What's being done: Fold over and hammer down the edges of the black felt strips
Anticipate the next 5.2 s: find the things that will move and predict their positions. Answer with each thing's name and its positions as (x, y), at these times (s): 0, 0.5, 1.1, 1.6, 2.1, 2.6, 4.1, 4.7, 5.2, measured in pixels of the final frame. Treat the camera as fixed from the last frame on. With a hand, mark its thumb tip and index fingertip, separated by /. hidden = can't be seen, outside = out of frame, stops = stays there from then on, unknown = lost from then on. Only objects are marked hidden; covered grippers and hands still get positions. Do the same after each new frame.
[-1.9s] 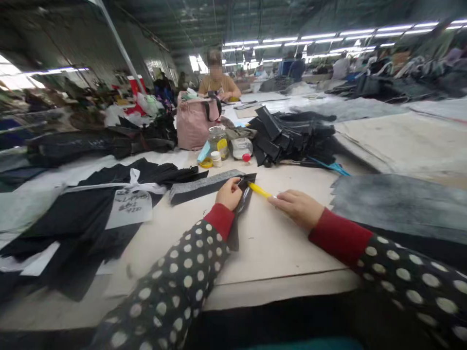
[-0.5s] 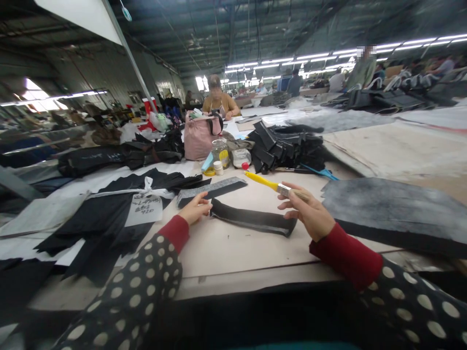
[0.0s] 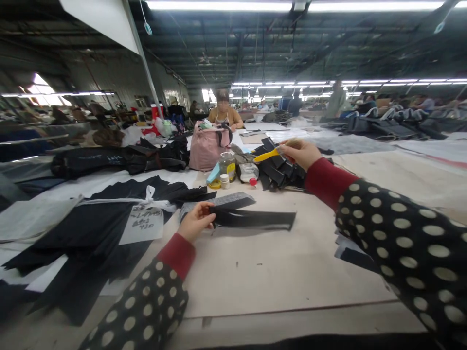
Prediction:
yellow-handled brush: (273, 154) (251, 157) (262, 150) (300, 219) (273, 253) (283, 232) (296, 207) (322, 196) (305, 169)
black felt strip with folded edges: (252, 220) (244, 210) (248, 212) (253, 217) (257, 215) (256, 216) (257, 216) (260, 224) (258, 229)
left hand: (217, 216)/(214, 208) (226, 232)/(233, 229) (231, 239)/(238, 237) (234, 244)/(243, 242) (234, 246)/(243, 246) (233, 246)/(242, 246) (232, 246)/(241, 246) (239, 230)/(245, 225) (263, 217)/(263, 207)
right hand: (279, 147)/(278, 146) (249, 151)/(252, 153) (266, 139)/(270, 145) (319, 225)/(314, 222) (297, 273)/(280, 265) (302, 245)/(289, 240) (305, 206)/(304, 207) (344, 198)/(339, 197) (325, 168)/(321, 168)

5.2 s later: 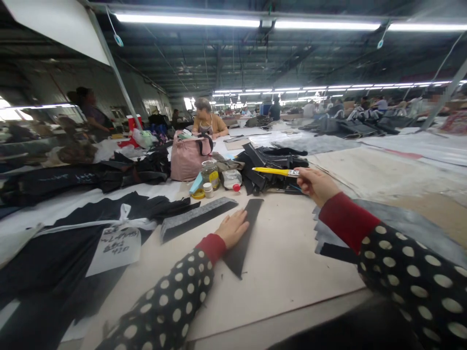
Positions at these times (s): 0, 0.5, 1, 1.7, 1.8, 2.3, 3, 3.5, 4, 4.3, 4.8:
yellow-handled brush: (282, 172) (255, 164) (234, 168) stops
black felt strip with folded edges: (244, 236) (246, 238) (246, 239) (252, 248) (255, 250) (263, 256) (267, 254) (256, 251) (248, 249) (242, 247) (244, 245)
left hand: (247, 223)/(247, 213) (251, 229)/(250, 215) (250, 228)/(251, 217) (244, 232)/(248, 232) (250, 234)/(251, 238) (257, 247)/(259, 246) (264, 252)/(255, 254) (247, 251)/(248, 251) (241, 238)/(239, 245) (236, 236)/(232, 241) (232, 235)/(234, 234)
right hand: (298, 170)/(295, 170) (262, 162)/(260, 161) (237, 179)/(234, 174) (259, 227)/(260, 228) (262, 232)/(263, 233) (266, 239)/(267, 241) (272, 244)/(273, 244) (266, 239)/(267, 243) (255, 238)/(257, 240) (246, 235)/(255, 243) (245, 236)/(256, 237)

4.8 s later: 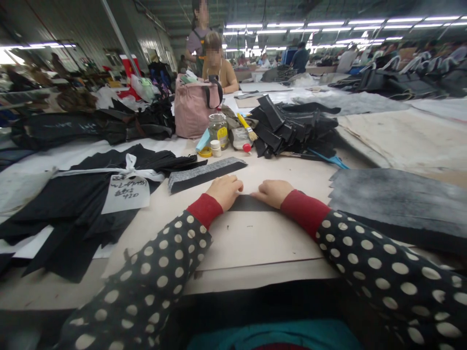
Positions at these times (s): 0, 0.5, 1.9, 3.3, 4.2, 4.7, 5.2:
black felt strip with folded edges: (250, 203) (257, 203) (261, 201) (261, 225) stops
left hand: (238, 193)/(241, 192) (244, 203)/(253, 197) (230, 199)/(229, 195) (246, 264)/(251, 234) (202, 242)/(207, 227) (210, 238)/(211, 236) (210, 231)/(208, 235)
right hand: (251, 195)/(263, 197) (260, 200)/(256, 199) (297, 196)/(294, 196) (266, 272)/(262, 236) (316, 254)/(305, 230) (263, 266)/(252, 245) (220, 257)/(218, 237)

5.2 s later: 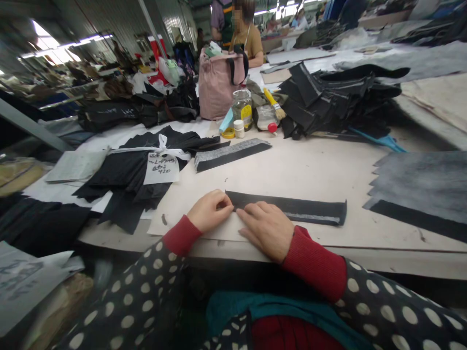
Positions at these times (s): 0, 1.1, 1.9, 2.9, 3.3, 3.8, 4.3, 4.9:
black felt strip with folded edges: (285, 209) (287, 214) (286, 214) (283, 213) (281, 212) (282, 215) (283, 216) (282, 236)
left hand: (231, 207)/(229, 211) (235, 206)/(230, 206) (308, 250)/(317, 241) (337, 253)/(344, 237) (335, 252)/(343, 236) (340, 248)/(346, 236) (316, 250)/(319, 232) (281, 255)/(285, 238)
right hand: (241, 231)/(239, 213) (296, 239)/(287, 219) (358, 249)/(349, 235) (351, 236)/(343, 229) (349, 233)/(340, 227) (360, 227)/(346, 219) (361, 240)/(348, 225) (346, 268)/(335, 255)

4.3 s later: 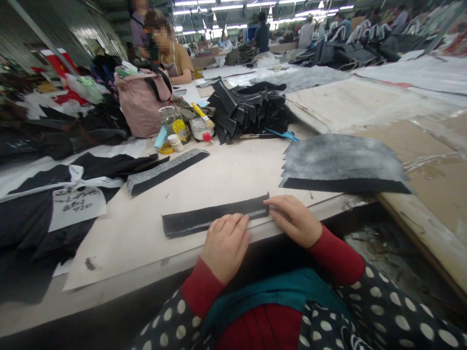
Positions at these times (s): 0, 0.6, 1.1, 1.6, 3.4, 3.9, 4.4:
black felt strip with folded edges: (217, 215) (220, 233) (226, 248) (231, 249) hidden hidden hidden
left hand: (248, 234)/(249, 218) (220, 251)/(223, 234) unknown
right hand: (274, 214)/(265, 205) (270, 239)/(263, 232) (254, 240)/(250, 237) (247, 243)/(258, 239) unknown

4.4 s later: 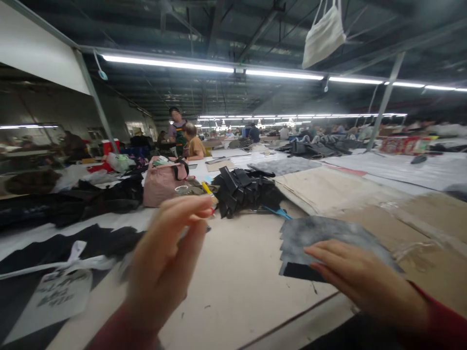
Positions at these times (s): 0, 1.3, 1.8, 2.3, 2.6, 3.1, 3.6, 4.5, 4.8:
black felt strip with grey backing: hidden (317, 256) (320, 222) (324, 172) (259, 198) (205, 280) stops
small stack of grey and black felt strips: (166, 248) (166, 248) (166, 248) (166, 248) (166, 248) (168, 247) (169, 246) (183, 243) (186, 245)
left hand: (217, 231)/(222, 212) (294, 270)/(296, 263) (293, 272)/(295, 266) (200, 249)/(207, 247) (182, 245)/(185, 240) (186, 247)/(188, 242) (186, 244)/(190, 243) (198, 246)/(201, 248) (204, 249)/(205, 248)
right hand: (320, 269)/(307, 258) (319, 251)/(324, 265) unknown

